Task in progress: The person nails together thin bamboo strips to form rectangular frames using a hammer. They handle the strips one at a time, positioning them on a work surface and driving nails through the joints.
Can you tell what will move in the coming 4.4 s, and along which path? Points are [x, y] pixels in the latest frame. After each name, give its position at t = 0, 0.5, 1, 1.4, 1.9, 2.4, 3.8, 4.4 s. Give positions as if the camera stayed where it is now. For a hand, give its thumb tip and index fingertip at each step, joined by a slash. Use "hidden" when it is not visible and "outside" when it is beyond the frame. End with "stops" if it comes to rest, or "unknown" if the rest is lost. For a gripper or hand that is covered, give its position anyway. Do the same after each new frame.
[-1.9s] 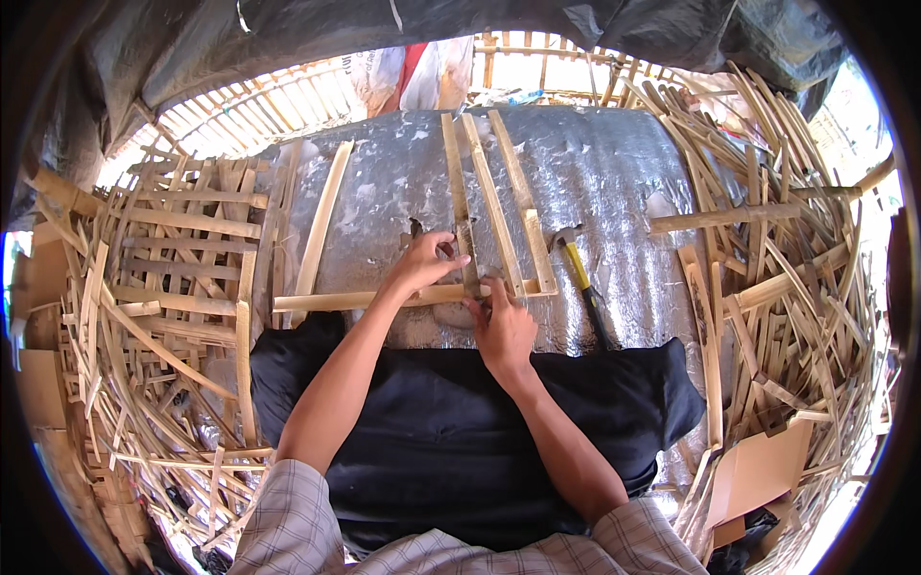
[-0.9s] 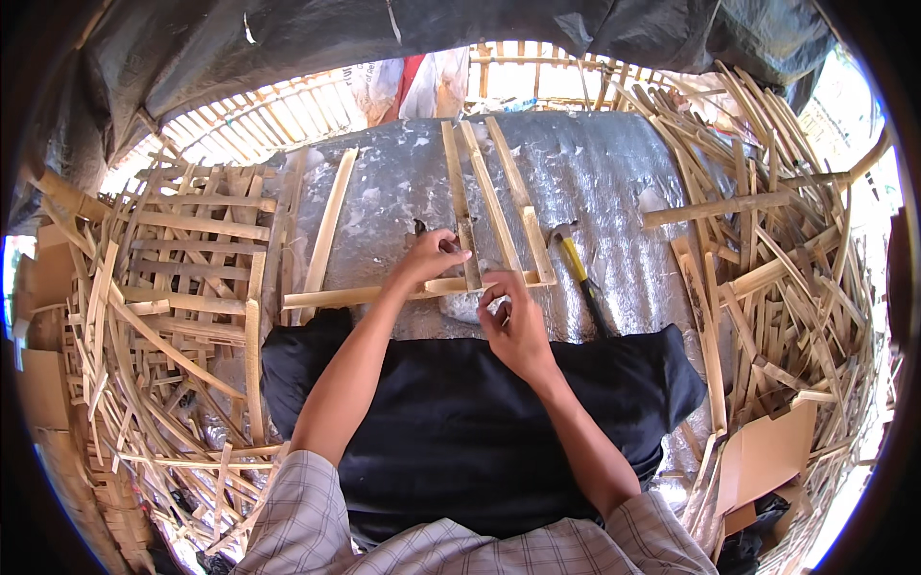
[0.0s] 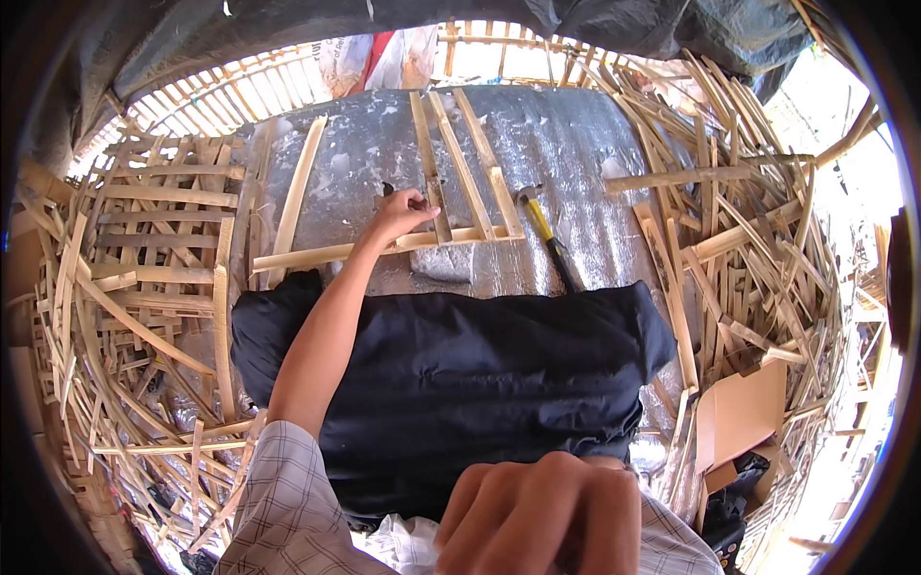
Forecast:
claw hammer with yellow and black handle: [545, 230] [545, 230] [545, 230] [545, 230] [545, 230] [545, 230] [548, 214] [527, 180]
left hand: [437, 211]/[422, 207] [443, 211]/[428, 208] [442, 212]/[426, 209] [439, 212]/[425, 209] [439, 217]/[423, 211] [435, 203]/[427, 199] [435, 206]/[438, 211] [446, 234]/[444, 227]
right hand: outside outside outside [489, 514]/[483, 476] [577, 213]/[574, 203] [556, 206]/[555, 204] [546, 233]/[555, 234] [526, 201]/[519, 213]

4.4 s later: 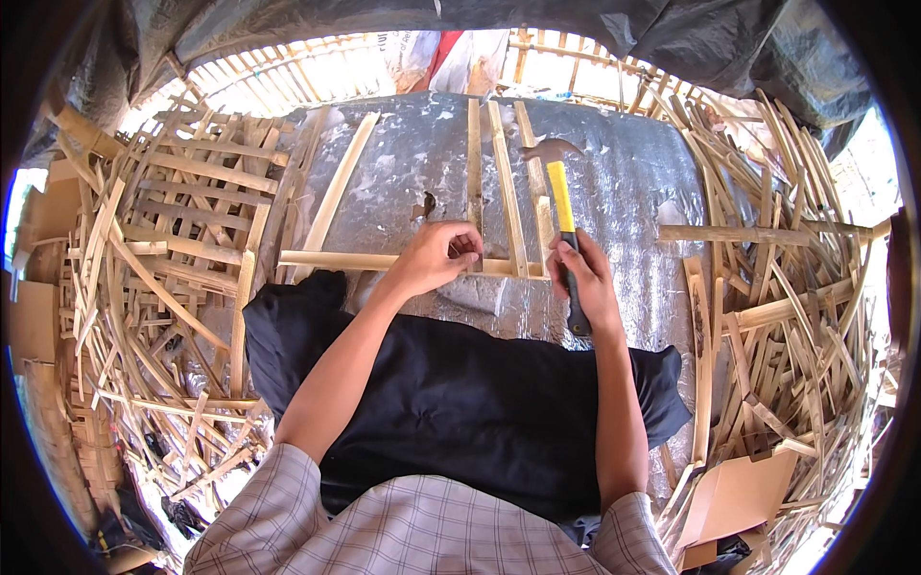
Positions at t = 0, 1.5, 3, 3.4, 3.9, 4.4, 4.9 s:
claw hammer with yellow and black handle: [566, 221] [546, 224] [535, 281] [535, 280] [539, 281] [524, 290] [529, 285]
left hand: [475, 259]/[475, 252] [473, 256]/[457, 233] stops
right hand: [563, 240]/[555, 251] [549, 250]/[555, 257] [549, 306]/[560, 308] [550, 305]/[560, 305] [553, 307]/[561, 301] [545, 312]/[554, 308] [542, 311]/[553, 311]

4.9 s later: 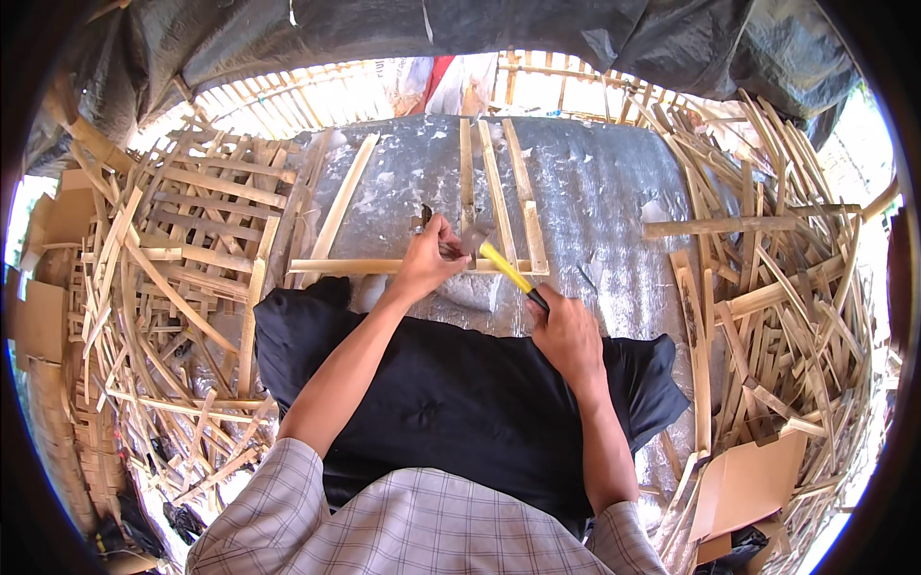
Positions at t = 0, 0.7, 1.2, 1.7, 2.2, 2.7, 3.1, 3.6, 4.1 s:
claw hammer with yellow and black handle: [515, 276] [534, 265] [536, 261] [537, 260] [538, 259] [531, 260] [532, 262] [534, 275] [532, 265]
left hand: [467, 260]/[447, 238] outside outside outside outside outside [461, 281]/[466, 274] [471, 273]/[473, 260] [457, 283]/[474, 233]
right hand: [531, 303]/[542, 303] [551, 297]/[558, 298] [550, 290]/[557, 289] [549, 287]/[558, 290] [549, 288]/[556, 289] [549, 290]/[558, 292] [545, 291]/[553, 296] [550, 300]/[559, 300] [546, 293]/[554, 292]

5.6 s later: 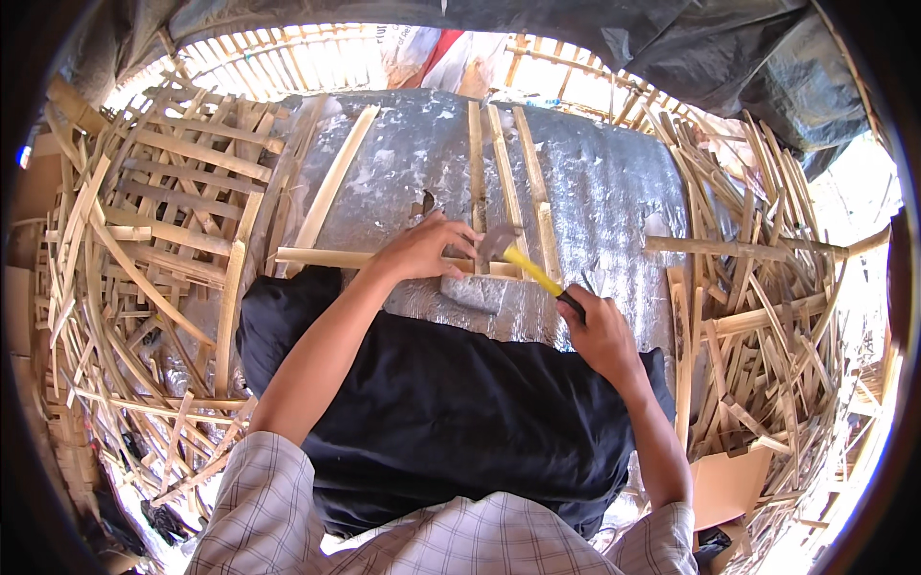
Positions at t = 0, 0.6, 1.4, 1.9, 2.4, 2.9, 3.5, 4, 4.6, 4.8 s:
claw hammer with yellow and black handle: [541, 276] [549, 261] [548, 255] [533, 260] [548, 277] [547, 274] [539, 284] [546, 272] [545, 283] [557, 268]
left hand: [457, 283]/[476, 259] [457, 280]/[477, 252] [482, 263]/[487, 254] [482, 268]/[485, 254] [479, 266]/[460, 237] [480, 268]/[460, 236] [477, 266]/[459, 237] [481, 267]/[460, 238] [480, 264]/[461, 235] [480, 267]/[471, 237]
right hand: [563, 302]/[573, 300] [563, 294]/[570, 288] [553, 283]/[558, 289] [547, 293]/[553, 295] [566, 305]/[574, 304] [559, 306]/[565, 300] [559, 309]/[568, 307] [560, 305]/[568, 301] [568, 305]/[577, 300] [569, 298]/[576, 297]

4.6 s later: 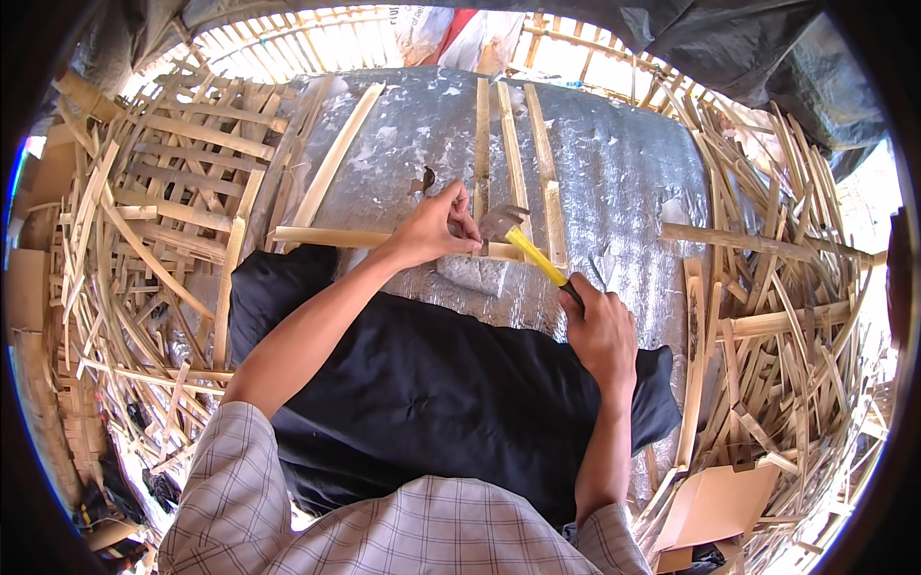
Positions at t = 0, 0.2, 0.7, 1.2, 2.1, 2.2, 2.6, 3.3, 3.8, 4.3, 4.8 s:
claw hammer with yellow and black handle: [544, 264] [556, 248] [549, 249] [546, 248] [538, 252] [537, 254] [535, 254] [536, 254] [538, 255] [556, 259] [550, 259]
left hand: [477, 242]/[457, 210] [477, 245]/[468, 213] [468, 264]/[493, 225] [468, 236]/[489, 224] [472, 236]/[475, 231] [473, 236]/[476, 232] [479, 237]/[479, 234] [483, 242]/[488, 238] [482, 243]/[470, 217] stops
right hand: [568, 289]/[578, 284] [568, 281]/[577, 281] [566, 277]/[578, 281] [556, 277]/[565, 283] [547, 278]/[557, 282] [547, 278]/[557, 282] [547, 278]/[555, 280] [548, 279]/[555, 280] [550, 283]/[557, 286] [563, 291]/[573, 296] [560, 294]/[571, 296]

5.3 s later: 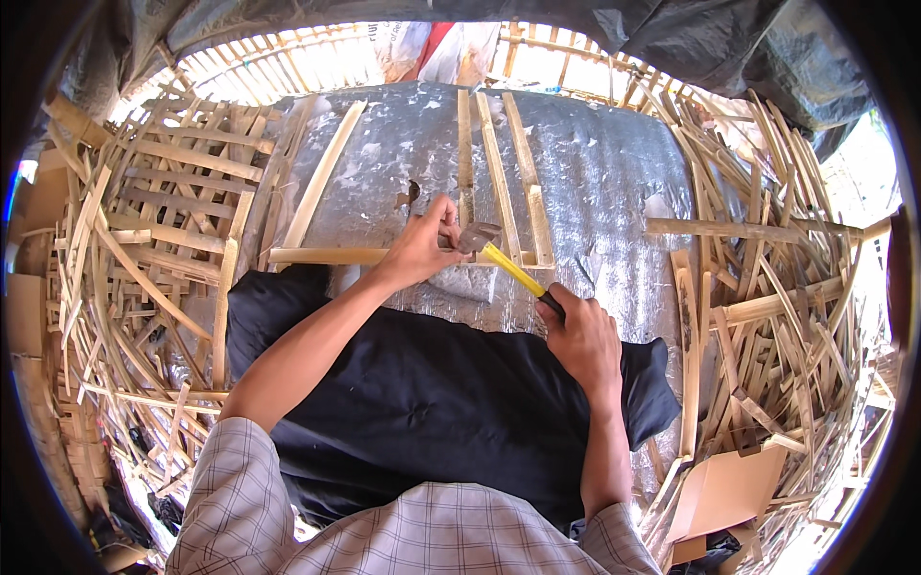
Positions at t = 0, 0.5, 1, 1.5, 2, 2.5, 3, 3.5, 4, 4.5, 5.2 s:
claw hammer with yellow and black handle: [524, 279] [527, 266] [528, 266] [530, 277] [540, 269] [539, 266] [532, 271] [549, 263] [540, 265] [522, 271] [526, 260]
left hand: [467, 250]/[451, 221] [466, 250]/[454, 222] [469, 257]/[475, 228] [477, 252]/[475, 243] [475, 253]/[472, 246] [474, 259]/[474, 250] [462, 267]/[475, 229] [459, 256]/[482, 206] [464, 253]/[468, 228] [447, 270]/[455, 238] [451, 288]/[468, 233]
right hand: [542, 302]/[555, 300] [542, 303]/[553, 298] [544, 300]/[558, 302] [550, 304]/[564, 304] [553, 300]/[567, 299] [553, 297]/[564, 296] [553, 299]/[564, 297] [560, 293]/[573, 303] [552, 298]/[565, 301] [544, 299]/[555, 297] [548, 278]/[557, 275]

